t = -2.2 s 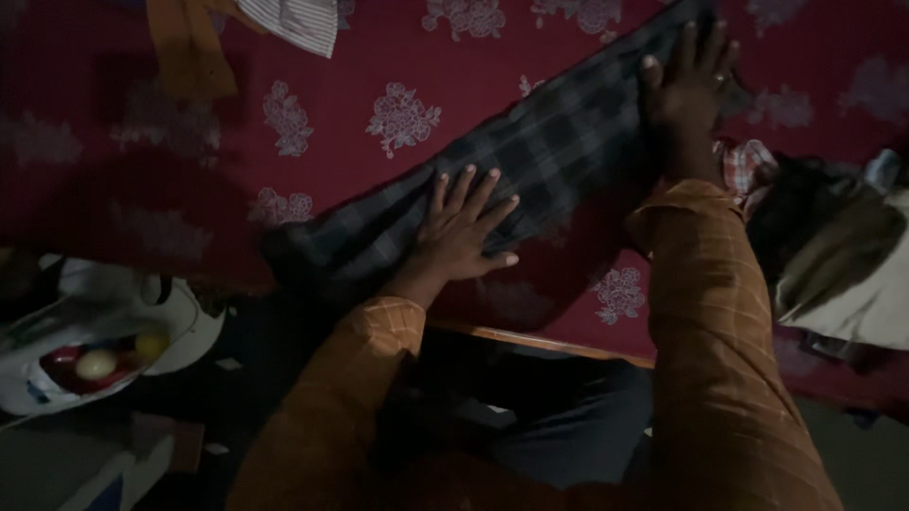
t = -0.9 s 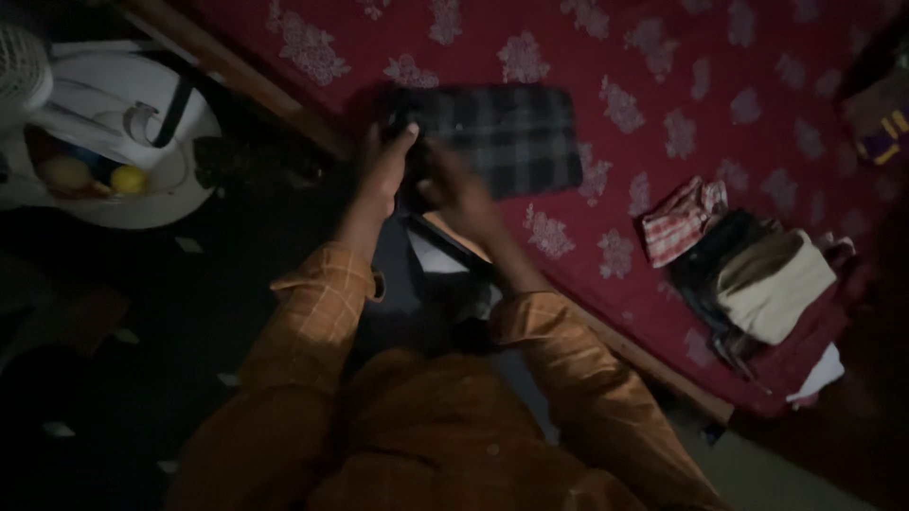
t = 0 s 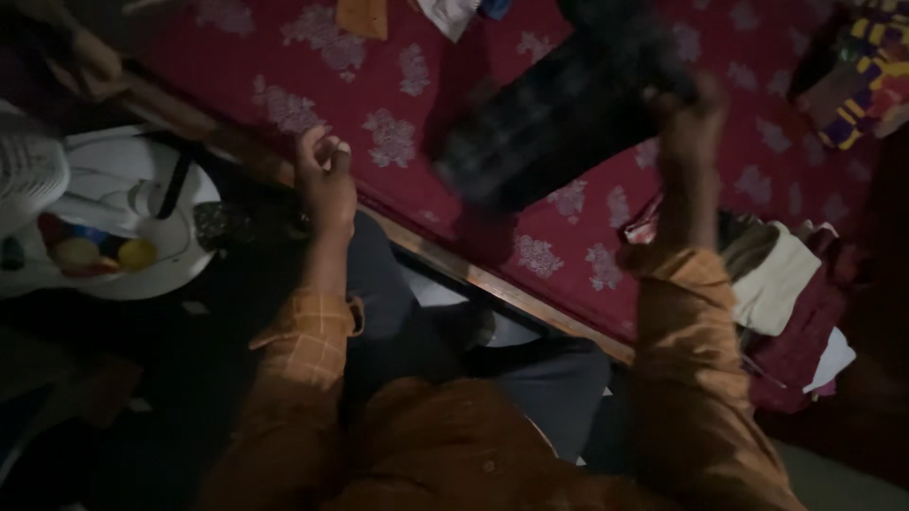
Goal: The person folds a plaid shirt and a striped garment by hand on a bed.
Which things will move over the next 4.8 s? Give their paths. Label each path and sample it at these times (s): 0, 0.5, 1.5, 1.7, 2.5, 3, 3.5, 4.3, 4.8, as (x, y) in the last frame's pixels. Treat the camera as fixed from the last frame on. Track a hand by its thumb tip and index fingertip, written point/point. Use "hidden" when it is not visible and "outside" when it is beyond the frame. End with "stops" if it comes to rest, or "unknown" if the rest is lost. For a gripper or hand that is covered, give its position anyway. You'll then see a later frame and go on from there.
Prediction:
dark plaid shirt: (565, 116) (651, 153) (579, 205) (584, 203) (589, 193) (591, 197) (597, 194) (581, 205) (589, 199)
left hand: (342, 144)/(323, 125) (482, 197)/(470, 177) (530, 237)/(518, 207) (534, 239)/(521, 202) (541, 226)/(529, 196) (534, 239)/(533, 199) (531, 250)/(535, 214) (569, 278)/(575, 240) (568, 277)/(577, 239)
right hand: (654, 101)/(667, 90) (625, 232)/(621, 232) (584, 263)/(581, 267) (606, 248)/(606, 249) (628, 187)/(655, 181) (548, 231)/(568, 208) (550, 225)/(573, 203) (609, 148)/(615, 145) (607, 120)/(611, 111)

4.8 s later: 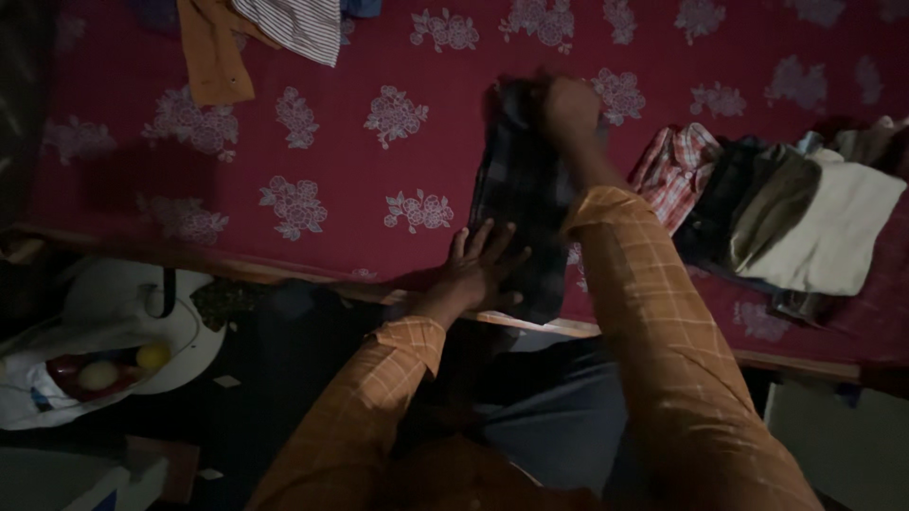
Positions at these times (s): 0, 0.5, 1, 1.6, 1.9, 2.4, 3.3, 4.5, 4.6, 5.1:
dark plaid shirt: (528, 199) (523, 197) (524, 199) (521, 188) (518, 192) (526, 198) (508, 247) outside (901, 253) (908, 282)
left hand: (520, 301)/(527, 250) (518, 297)/(525, 245) (506, 166)/(509, 164) (505, 85)/(511, 85) (524, 72)/(505, 73) (531, 145)/(536, 133) (467, 282)/(439, 245) (807, 328)/(841, 275) (780, 336)/(793, 284) (621, 245)/(614, 212)
right hand: (528, 95)/(532, 80) (507, 116)/(528, 107) (512, 136)/(527, 118) (522, 125)/(533, 115) (512, 120)/(527, 112) (591, 133)/(591, 111) (528, 267)/(531, 256) (886, 247)/(904, 245) (863, 242)/(890, 234) (862, 300)/(886, 278)

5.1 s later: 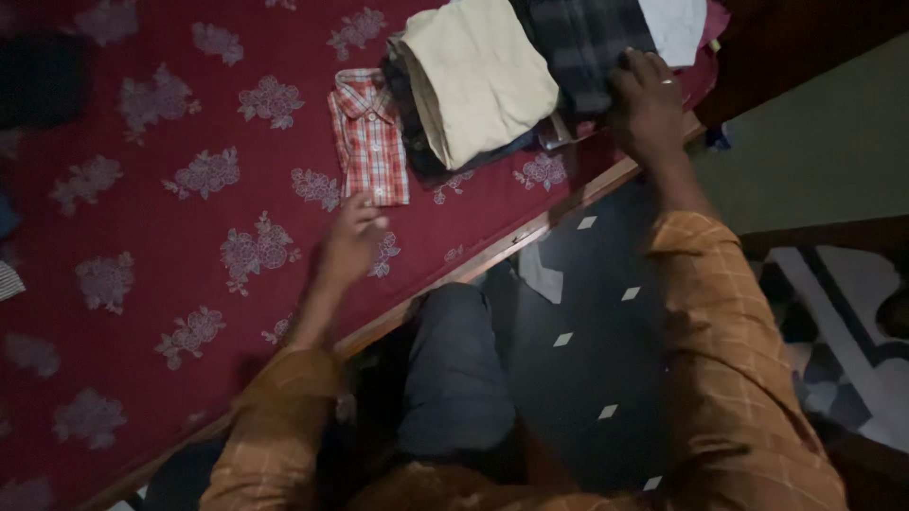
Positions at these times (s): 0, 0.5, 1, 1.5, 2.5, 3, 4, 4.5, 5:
white striped shirt: (9, 280) (9, 280) (9, 280) (9, 280) (61, 238) (258, 264) (270, 345) (257, 346) (232, 353)
left hand: (384, 217)/(368, 191) (213, 314)/(169, 298) (214, 320)/(150, 296) (214, 291)/(164, 261) (220, 305)/(170, 285) (275, 325)/(245, 310) (228, 356)/(173, 317) (156, 358)/(144, 348) (49, 381)/(26, 380)
right hand: (613, 102)/(611, 72) (606, 153)/(614, 114) (329, 280)/(311, 265) (92, 213)/(48, 189) (253, 240)/(254, 232) (428, 281)/(432, 255) (279, 296)/(271, 271) (281, 266)/(263, 232) (304, 247)/(307, 246)

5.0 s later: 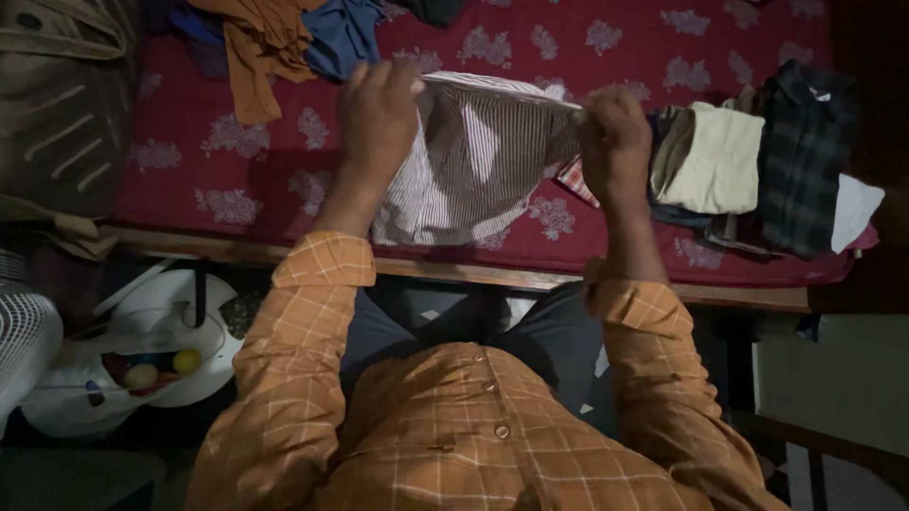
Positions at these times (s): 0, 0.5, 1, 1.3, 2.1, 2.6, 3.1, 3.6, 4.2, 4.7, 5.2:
white striped shirt: (472, 159) (481, 181) (503, 184) (511, 186) (504, 189) (505, 189) (512, 193) (516, 189) (507, 198) (509, 200) (516, 197)
left hand: (417, 84)/(416, 73) (469, 198)/(483, 174) (484, 200)/(484, 194) (491, 203)/(491, 197) (492, 206)/(492, 196) (490, 207)/(495, 198) (489, 212)/(484, 193) (492, 190)/(493, 179) (493, 213)/(492, 201) (490, 207)/(494, 201) (500, 206)/(501, 198)
right hand: (582, 116)/(585, 115) (497, 198)/(499, 186) (509, 204)/(513, 206) (506, 208)/(510, 205) (501, 216)/(498, 210) (498, 216)/(500, 215) (503, 215)/(507, 213) (498, 223)/(501, 211) (510, 206)/(511, 202) (510, 211)/(502, 209) (510, 216)/(504, 206)

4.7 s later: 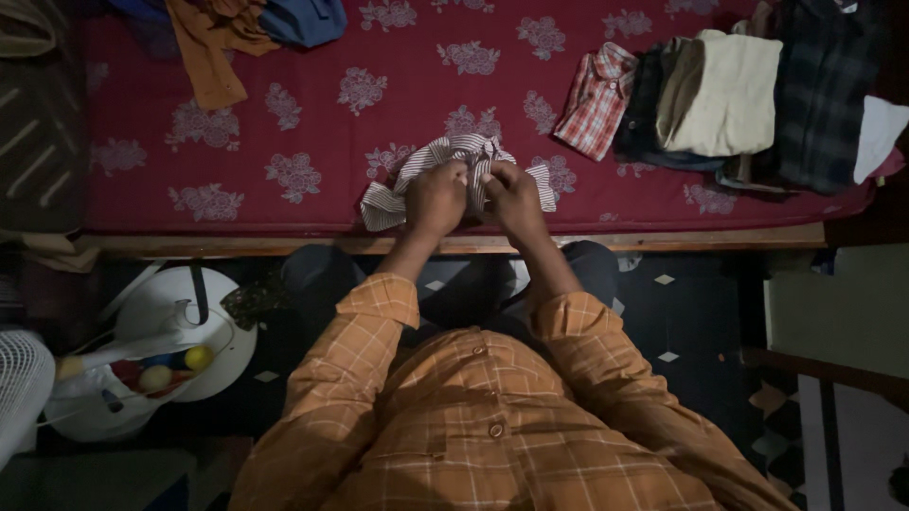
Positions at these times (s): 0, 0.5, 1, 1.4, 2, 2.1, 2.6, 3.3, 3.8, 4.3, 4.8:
right hand: (482, 177)/(474, 175) (483, 182)/(476, 171) (483, 177)/(482, 161) (479, 179)/(482, 162) (471, 182)/(474, 167) (470, 186)/(471, 169) (485, 178)/(482, 170) (485, 188)/(494, 197) (478, 185)/(477, 174) (474, 188)/(479, 166) (480, 193)/(483, 174)

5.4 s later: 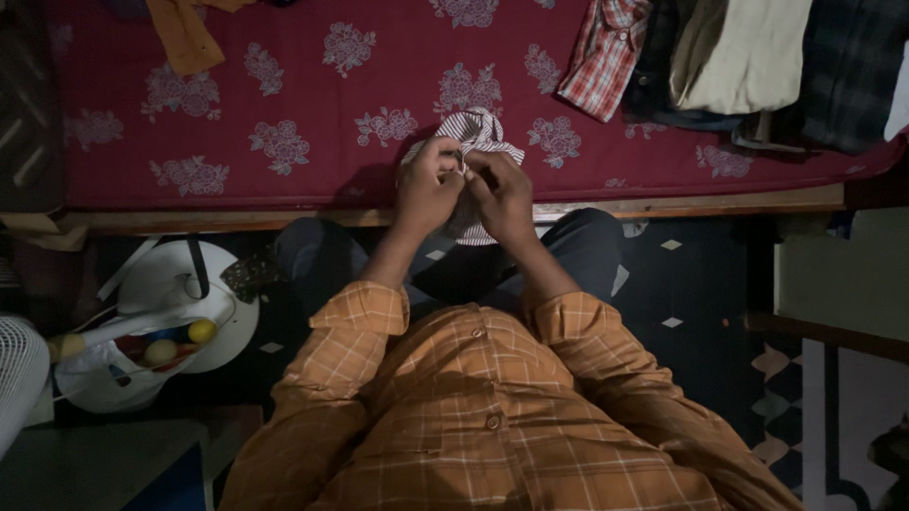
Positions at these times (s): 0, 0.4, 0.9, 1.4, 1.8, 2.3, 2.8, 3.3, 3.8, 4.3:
white striped shirt: (469, 159) (465, 172) (465, 194) (458, 155) (452, 151) stops
left hand: (459, 172)/(455, 144) (457, 168)/(454, 146) (457, 162)/(457, 147) (463, 165)/(456, 146) (479, 181)/(466, 159) (469, 182)/(467, 171) stops
right hand: (470, 174)/(468, 157) (466, 178)/(463, 162) (488, 166)/(481, 167) (485, 157)/(487, 158) (489, 157)/(481, 164) (481, 181)/(477, 160) (476, 180)/(478, 162) (478, 179)/(483, 157) (477, 184)/(480, 159) (467, 186)/(473, 159)

